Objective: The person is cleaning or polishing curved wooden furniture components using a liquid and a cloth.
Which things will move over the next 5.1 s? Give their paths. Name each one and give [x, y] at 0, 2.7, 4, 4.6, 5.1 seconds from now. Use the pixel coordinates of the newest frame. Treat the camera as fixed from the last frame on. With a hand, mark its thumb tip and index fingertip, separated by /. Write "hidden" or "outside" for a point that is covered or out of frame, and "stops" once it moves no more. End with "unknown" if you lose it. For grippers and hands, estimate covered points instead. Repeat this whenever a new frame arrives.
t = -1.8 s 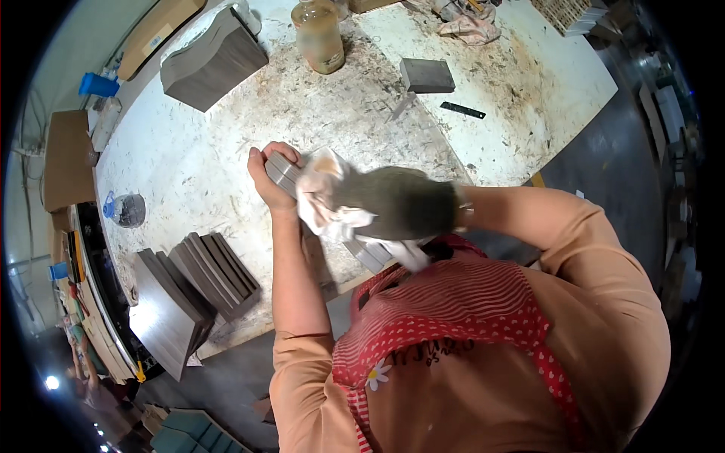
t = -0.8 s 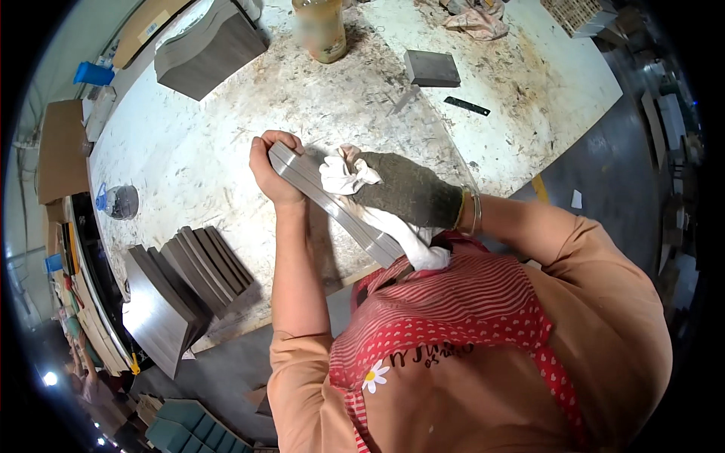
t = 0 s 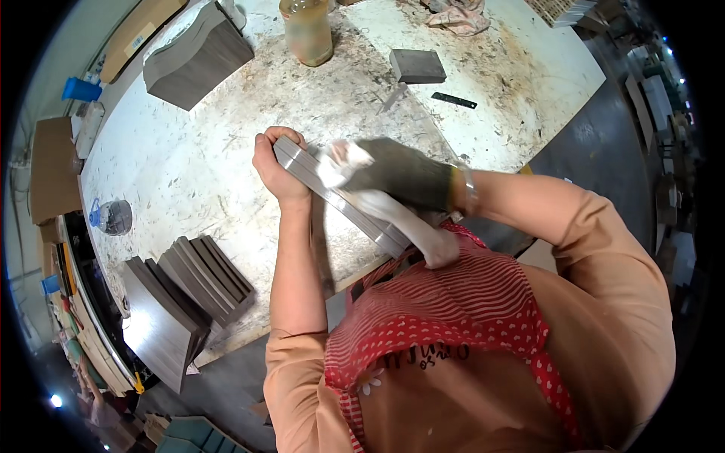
stained white cloth: [349, 176] [370, 198] [388, 161] [331, 142] [373, 173]
bunch of curved grey wooden panels: [338, 197] [325, 186] [391, 208] [369, 269] [351, 224]
left hand: [255, 140]/[292, 140] [238, 124]/[266, 125] [404, 256]/[392, 273] [369, 247]/[375, 265] [347, 243]/[361, 260]
right hand: [351, 196]/[340, 187] [368, 221]/[368, 183] [393, 170]/[381, 125] [343, 159]/[330, 135] [332, 124]/[337, 110]

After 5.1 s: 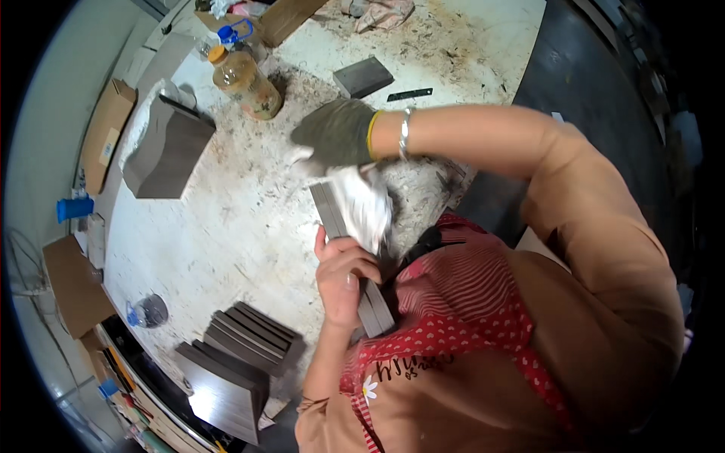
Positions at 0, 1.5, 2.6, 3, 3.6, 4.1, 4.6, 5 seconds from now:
stained white cloth: [357, 198] [334, 188] [321, 206] [295, 22] [256, 81] [280, 115] [309, 115] [316, 135]
bunch of curved grey wooden panels: [350, 255] [338, 259] [329, 263] [319, 273] [317, 261] stops
plastic bottle with orange cap: [247, 85] [247, 85] [247, 85] [247, 85] [259, 90] [266, 143] [240, 148] [248, 155]
left hand: [350, 275]/[372, 281] [339, 281]/[363, 287] [320, 227]/[285, 211] [303, 234]/[284, 210] [263, 220]/[277, 200] [281, 160]/[243, 131] [250, 169]/[235, 123] [260, 165]/[264, 118]
right hand: [303, 170]/[303, 154] [302, 186]/[290, 179] [309, 199]/[280, 184] [299, 8]/outside [236, 75]/[224, 67] [268, 113]/[266, 99] [324, 80]/[307, 94] [315, 103]/[301, 116]

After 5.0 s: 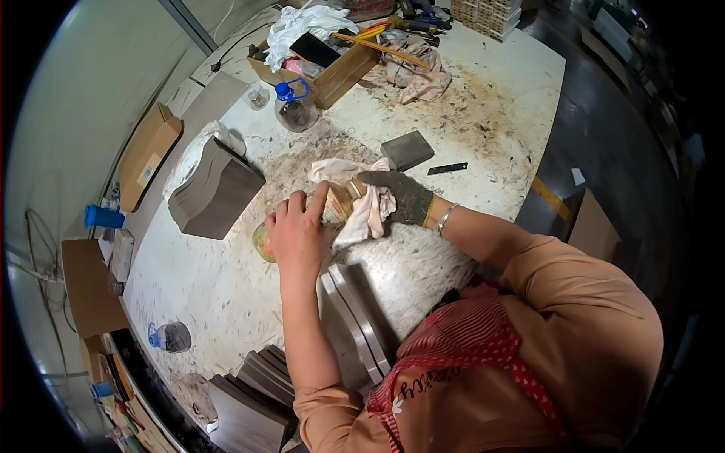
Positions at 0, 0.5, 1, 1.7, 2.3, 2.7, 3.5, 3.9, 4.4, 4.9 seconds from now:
stained white cloth: [362, 204] [365, 192] [363, 197] [344, 251] [337, 260] [303, 283] [317, 252] [312, 231] [301, 282] [332, 275]
bunch of curved grey wooden panels: [358, 319] [358, 319] [358, 319] [365, 313] [365, 315] [370, 319] [362, 311] [357, 321] [384, 340] [364, 326]
plastic bottle with orange cap: [306, 219] [300, 213] [289, 161] stops
left hand: [311, 226]/[319, 185] [301, 222]/[307, 184] [303, 165]/[269, 148] [312, 258]/[340, 255] [302, 271]/[322, 268] [313, 270]/[310, 256] [302, 269]/[316, 255] [291, 280]/[317, 275] [295, 275]/[311, 268] [327, 343]/[320, 323]
right hand: [364, 174]/[350, 185] [378, 169]/[362, 174] [374, 172]/[355, 177] [326, 238]/[316, 229] [313, 251]/[303, 228] [314, 285]/[296, 278] [304, 248]/[288, 233] [306, 236]/[290, 208] [334, 323]/[320, 322] [307, 289]/[289, 271]

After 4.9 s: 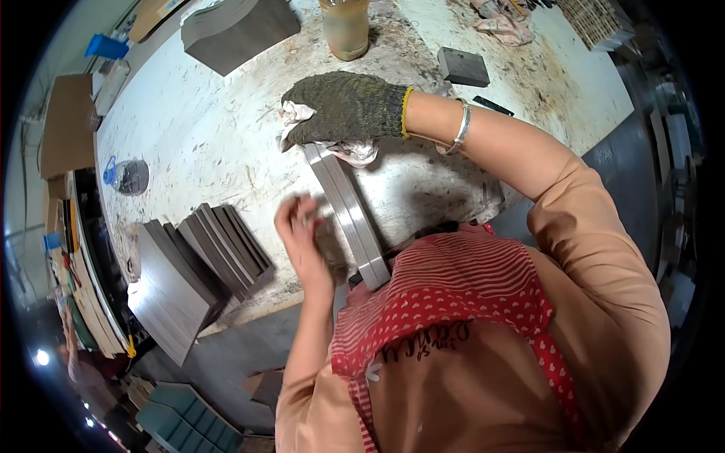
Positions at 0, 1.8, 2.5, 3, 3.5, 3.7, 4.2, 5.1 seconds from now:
stained white cloth: [334, 142] [335, 306] [455, 101] [418, 159] [414, 129] [403, 135] [411, 128] [407, 126]
bunch of curved grey wooden panels: [347, 215] [349, 182] [155, 324] [167, 295] [164, 311] [159, 292] [147, 291] [147, 291]
left hand: [295, 220]/[294, 196] [358, 252]/[344, 237] [120, 389]/[106, 364] [129, 315]/[121, 305] [206, 358]/[152, 319] [201, 345]/[147, 308] outside [461, 211]/[462, 165]
right hand: [300, 145]/[286, 120] [349, 300]/[327, 288] [474, 79]/[462, 67] [431, 132]/[421, 120] [442, 106]/[423, 119] [427, 104]/[405, 122] [447, 112]/[423, 118] [441, 123]/[422, 123]

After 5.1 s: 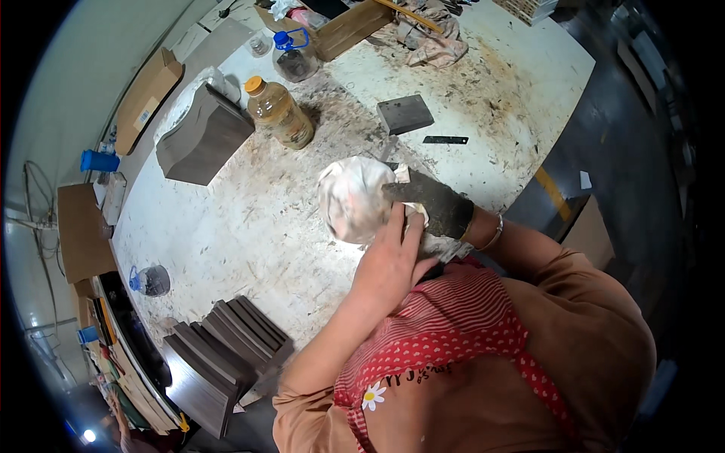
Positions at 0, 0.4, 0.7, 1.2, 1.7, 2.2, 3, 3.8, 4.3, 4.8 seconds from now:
stained white cloth: [360, 199] [371, 173] [382, 140] [390, 134] [376, 150] [380, 147] [389, 135] [360, 182] [360, 195] [354, 151]
bunch of curved grey wooden panels: [210, 142] [210, 142] [210, 142] [210, 142] [210, 142] [210, 142] [210, 142] [216, 142] [217, 144] [286, 213]
plastic bottle with orange cap: [280, 114] [280, 114] [280, 114] [325, 138] [292, 142] [302, 149] [305, 81] stops
left hand: [428, 260]/[417, 220] [375, 210]/[353, 172] [301, 136]/[253, 122] [328, 150]/[338, 110] [291, 147]/[315, 114] [302, 161]/[325, 128] [235, 116]/[188, 112] [196, 162]/[174, 173] [202, 165]/[178, 175] [290, 249]/[260, 251]
right hand: [391, 185]/[377, 188] [393, 147]/[373, 150] [404, 119]/[379, 122] [403, 111]/[386, 107] [391, 124]/[376, 130] [396, 119]/[373, 126] [404, 145]/[401, 118] [377, 155]/[360, 162] [376, 170]/[361, 177] [379, 152]/[356, 133]

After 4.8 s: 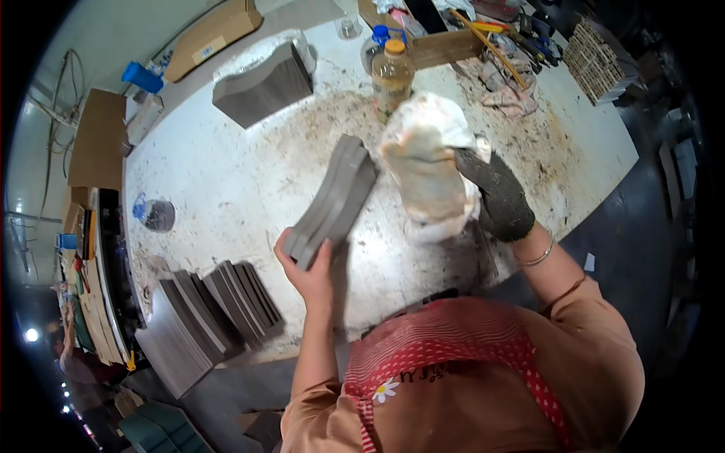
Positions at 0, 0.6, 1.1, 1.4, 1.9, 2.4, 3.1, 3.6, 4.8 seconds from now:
stained white cloth: [431, 170] [334, 203] [316, 249] [376, 156] [304, 255] [333, 239] [295, 280] [340, 227] [400, 203]
bunch of curved grey wooden panels: [332, 202] [351, 244] [379, 221] [365, 234] [371, 213] [370, 226] [386, 216] [374, 248] [354, 246]
left hand: [324, 237]/[292, 229] [356, 270]/[315, 255] [365, 277]/[321, 252] [361, 270]/[320, 248] [357, 270]/[325, 245] [366, 267]/[333, 247] [365, 282]/[346, 259] [370, 280]/[336, 254] [282, 246]/[288, 227]
right hand: [453, 179]/[438, 155] [365, 233]/[345, 213] [345, 279]/[327, 250] [388, 215]/[380, 182] [335, 283]/[309, 264] [358, 283]/[349, 258] [344, 300]/[305, 274] [372, 252]/[345, 232] [406, 213]/[413, 210]

